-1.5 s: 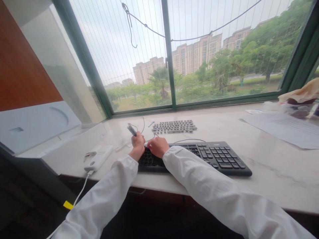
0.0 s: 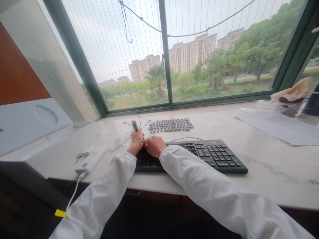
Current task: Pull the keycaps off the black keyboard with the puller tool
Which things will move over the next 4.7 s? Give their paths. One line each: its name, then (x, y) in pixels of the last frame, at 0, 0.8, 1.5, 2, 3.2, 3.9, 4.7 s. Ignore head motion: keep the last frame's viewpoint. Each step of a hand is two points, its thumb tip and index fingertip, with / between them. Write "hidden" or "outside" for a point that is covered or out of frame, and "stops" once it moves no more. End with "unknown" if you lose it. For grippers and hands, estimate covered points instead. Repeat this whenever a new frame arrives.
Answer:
grey keycap puller: (136, 128) (126, 134) (132, 129) (129, 130) hidden (143, 135) (141, 134)
left hand: (143, 129)/(141, 133) (135, 130)/(132, 137) (141, 129)/(136, 134) (138, 130)/(134, 136) unknown
right hand: (145, 145)/(146, 145) (144, 145)/(145, 146) (145, 145)/(146, 146) (145, 145)/(146, 145) (142, 145)/(144, 144) (149, 131)/(152, 135) (149, 133)/(150, 134)

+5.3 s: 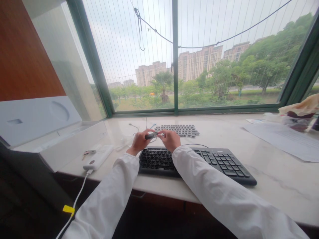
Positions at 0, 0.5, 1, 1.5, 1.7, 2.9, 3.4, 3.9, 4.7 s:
grey keycap puller: (149, 136) (149, 137) (145, 135) (144, 133) (145, 133) (147, 132) (147, 132) (144, 132) (127, 127)
black keycap: (157, 135) (158, 135) (158, 136) (162, 125) (159, 124) hidden hidden hidden hidden
left hand: (153, 136)/(154, 133) (154, 137)/(154, 135) (147, 135)/(148, 137) (144, 133)/(143, 136) (144, 132)/(143, 136) (145, 132)/(145, 136) (145, 132)/(145, 135) (143, 133)/(144, 135) (135, 126)/(133, 132)
right hand: (158, 135)/(158, 134) (158, 136)/(158, 134) (159, 136)/(160, 135) (161, 125)/(163, 124) (159, 124)/(161, 123) (161, 126)/(161, 125) (159, 124)/(161, 123) (149, 142)/(151, 140) (146, 148)/(147, 148)

